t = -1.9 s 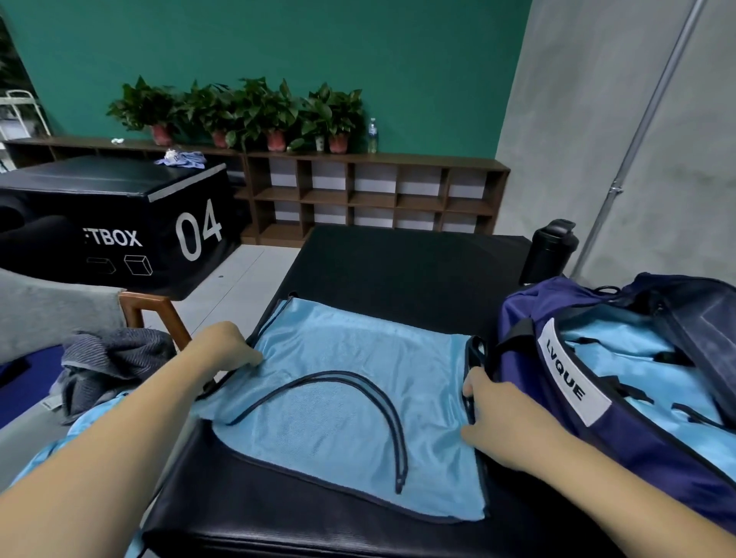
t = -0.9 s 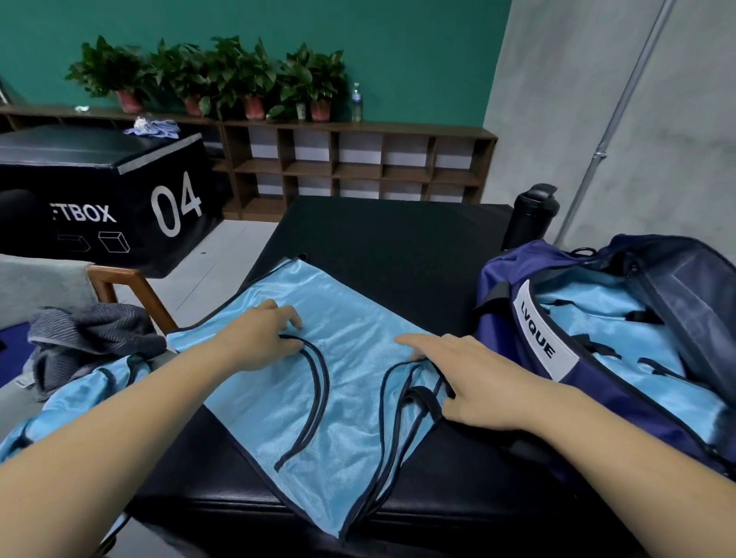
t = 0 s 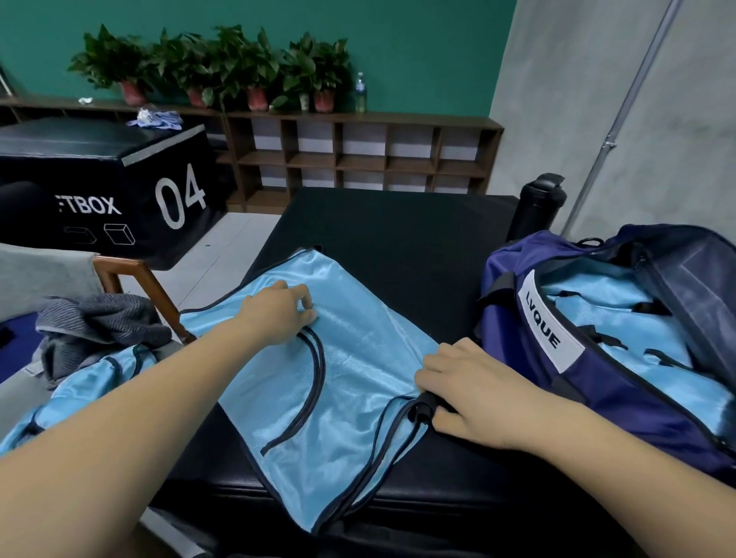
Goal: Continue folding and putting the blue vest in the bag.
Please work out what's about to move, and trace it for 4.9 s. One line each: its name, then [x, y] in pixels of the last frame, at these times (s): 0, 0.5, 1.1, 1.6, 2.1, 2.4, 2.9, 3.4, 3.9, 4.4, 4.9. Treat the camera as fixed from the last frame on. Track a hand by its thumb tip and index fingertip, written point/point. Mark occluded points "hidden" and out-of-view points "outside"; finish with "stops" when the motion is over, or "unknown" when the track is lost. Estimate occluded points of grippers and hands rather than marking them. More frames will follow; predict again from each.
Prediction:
light blue vest with black trim: [322, 377] [347, 364] [347, 363] [347, 362] [346, 351] [345, 388] [347, 368] [350, 357] [353, 359] [350, 357] [337, 356]
left hand: [315, 310]/[306, 308] [372, 311]/[372, 301] [327, 417]/[339, 401] [270, 478]/[282, 459] [275, 441]/[275, 431] [270, 416]/[273, 411] [296, 308]/[300, 310] [307, 303]/[312, 286] [355, 355]/[367, 319] [323, 340]/[318, 303] [272, 336]/[243, 348]
right hand: [436, 406]/[438, 401] [378, 476]/[380, 467] [427, 475]/[429, 467] [394, 496]/[402, 468] [413, 468]/[423, 462] [429, 439]/[442, 432] [419, 305]/[426, 320] [438, 291]/[443, 283] [396, 348]/[386, 312] [397, 343]/[399, 300] [394, 346]/[390, 300]

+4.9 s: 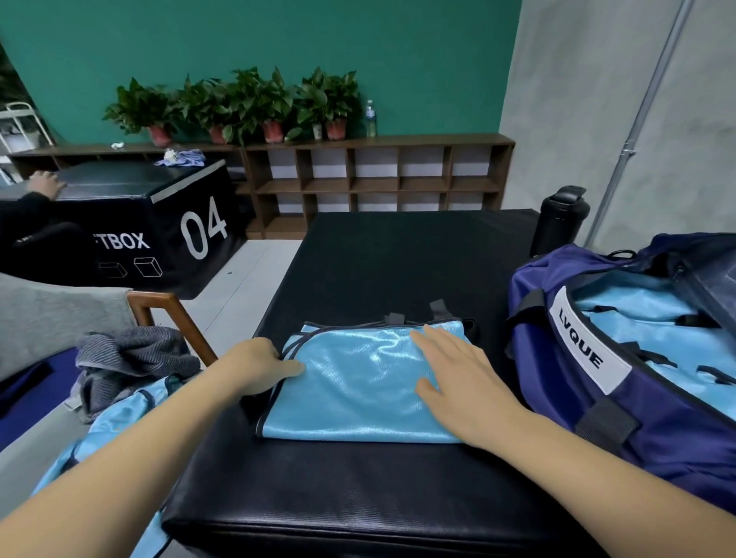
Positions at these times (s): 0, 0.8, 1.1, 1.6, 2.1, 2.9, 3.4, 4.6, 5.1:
light blue vest with black trim: [366, 383] [377, 376] [397, 382] [404, 379] [392, 375] [402, 374] [411, 409] [420, 396] [672, 274]
left hand: [300, 364]/[271, 378] [337, 323]/[332, 319] [408, 353]/[395, 330] [386, 425]/[384, 388] [335, 429]/[349, 412] [367, 406]/[360, 409] [374, 385]/[370, 359] [387, 357]/[368, 356] [440, 340]/[446, 334]
right hand: [424, 372]/[416, 324] [428, 403]/[413, 356] [437, 390]/[424, 350] [426, 396]/[411, 375] [417, 413]/[416, 415] [416, 436]/[416, 415] [433, 364]/[461, 384] [415, 395]/[423, 379] [632, 261]/[648, 252]

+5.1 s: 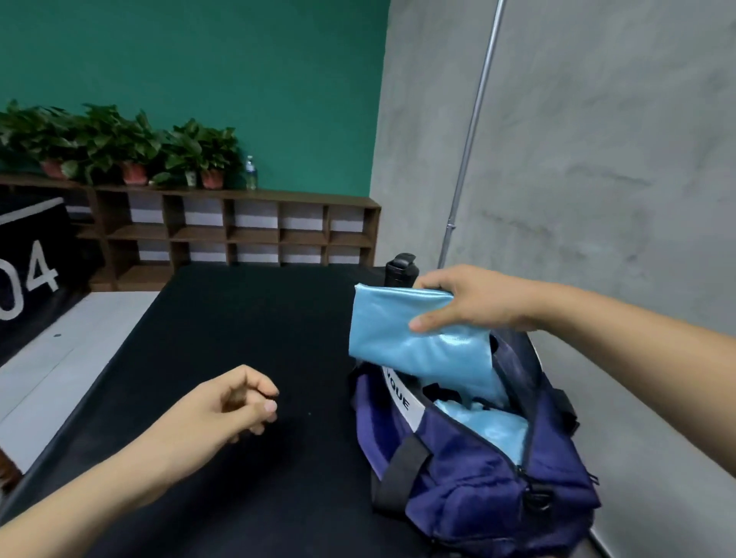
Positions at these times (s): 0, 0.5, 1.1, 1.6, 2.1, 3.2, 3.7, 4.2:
light blue vest with black trim: [420, 339] [470, 369] [468, 371] [463, 371] [450, 361] stops
left hand: [271, 405]/[275, 399] [447, 358]/[456, 353] [482, 388]/[486, 366] [485, 381]/[490, 374] [322, 380]/[328, 377] outside outside outside
right hand: [408, 327]/[421, 318] [449, 353]/[452, 351] [512, 316]/[525, 331] [502, 316]/[502, 313] [349, 351]/[342, 330] [100, 520]/[104, 507] [104, 518]/[107, 507] [103, 514]/[104, 504]

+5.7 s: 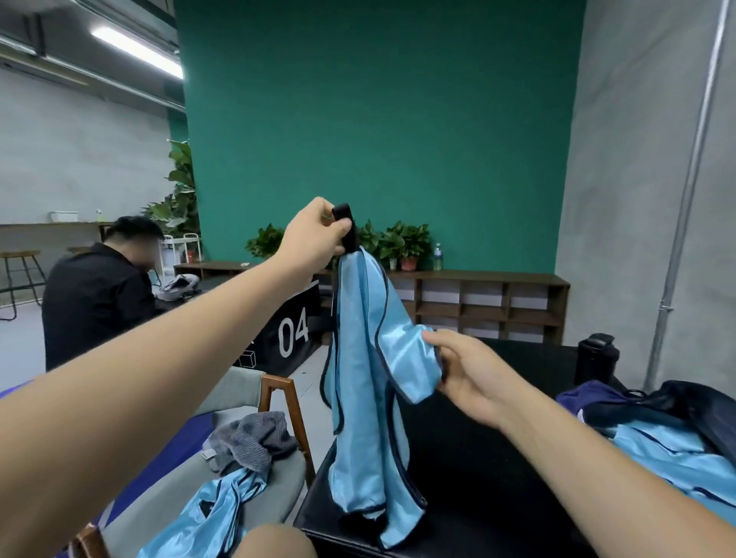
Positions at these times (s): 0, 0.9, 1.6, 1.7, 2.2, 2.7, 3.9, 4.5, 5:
light blue vest with black trim: [374, 391] [451, 439] [431, 444] [432, 446] [428, 427] [425, 379] [459, 415] [449, 466] [438, 493]
left hand: [343, 221]/[337, 224] [420, 284]/[434, 287] [410, 275]/[405, 293] [406, 270]/[399, 290] [392, 247]/[387, 261] [360, 169]/[349, 187] [362, 196]/[356, 205] [378, 271]/[374, 278] [381, 303]/[379, 309]
right hand: [419, 339]/[411, 344] [475, 309]/[469, 323] [489, 515]/[501, 521] [491, 521]/[497, 523] [533, 427]/[534, 422] [585, 267]/[591, 246] [611, 213]/[616, 193] [543, 294]/[545, 280] [515, 323]/[511, 315]

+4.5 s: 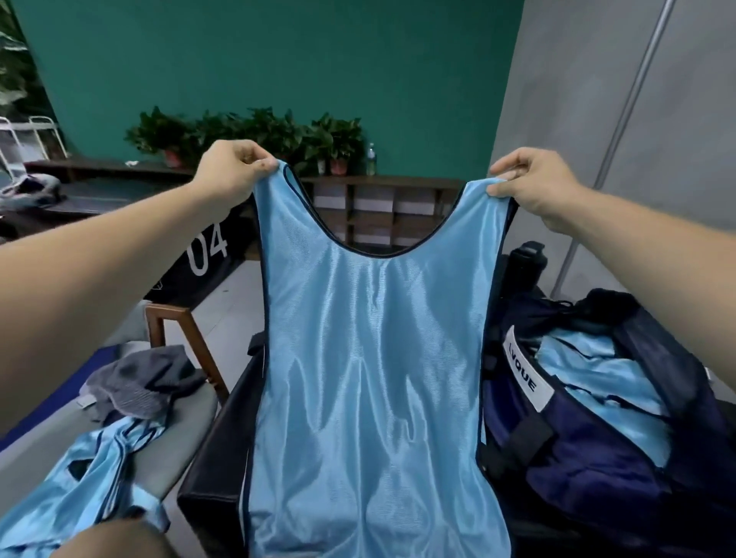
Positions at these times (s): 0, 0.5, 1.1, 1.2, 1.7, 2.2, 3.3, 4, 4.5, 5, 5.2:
light blue vest with black trim: [374, 385] [364, 405] [363, 433] [363, 433] [363, 433] [361, 419] [353, 425] [373, 407] [376, 407] [367, 404] [368, 396]
left hand: [279, 161]/[274, 171] [293, 209]/[291, 216] [307, 254]/[294, 245] [304, 272]/[296, 263] [280, 384]/[272, 371] [253, 438]/[229, 426] [256, 390]/[250, 369] [324, 361]/[319, 354] [330, 362]/[320, 353] [311, 304]/[313, 303] [311, 289]/[316, 281]
right hand: [490, 195]/[495, 178] [452, 232]/[449, 223] [441, 264]/[437, 245] [436, 273]/[431, 257] [416, 379]/[408, 362] [440, 431]/[426, 408] [442, 419]/[429, 406] [427, 298]/[426, 297] [414, 296]/[415, 291] [427, 295]/[423, 294] [430, 291]/[423, 288]

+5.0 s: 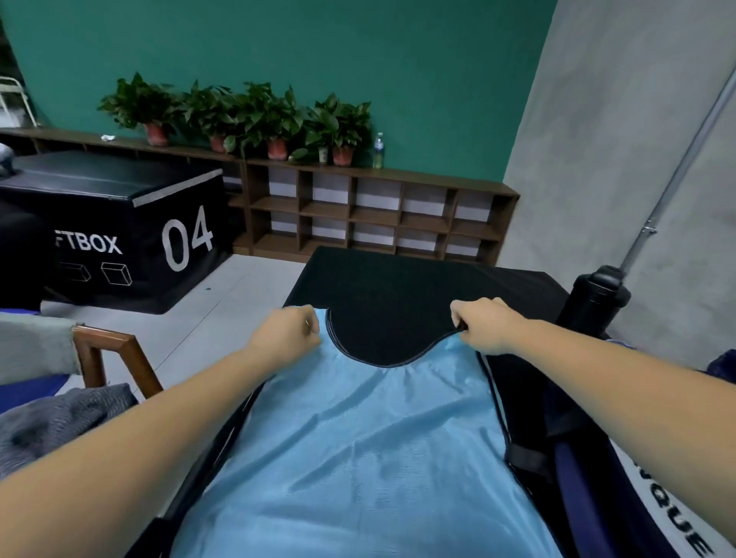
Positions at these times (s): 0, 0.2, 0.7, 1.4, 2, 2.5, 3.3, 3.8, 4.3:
light blue vest with black trim: [374, 460] [374, 449] [366, 440] [375, 403] [374, 468] [370, 534] [370, 546] [362, 515] [342, 537]
left hand: [309, 337]/[311, 336] [309, 312]/[316, 301] [301, 314]/[305, 307] [302, 204]/[296, 210] [290, 280]/[282, 290] [230, 482]/[222, 486] outside/[180, 557] [228, 453]/[197, 464] [268, 381]/[255, 386]
right hand: [468, 332]/[463, 330] [474, 327]/[463, 322] [480, 317]/[467, 301] [503, 231]/[501, 235] [492, 325]/[506, 330] outside outside outside/[514, 554] outside

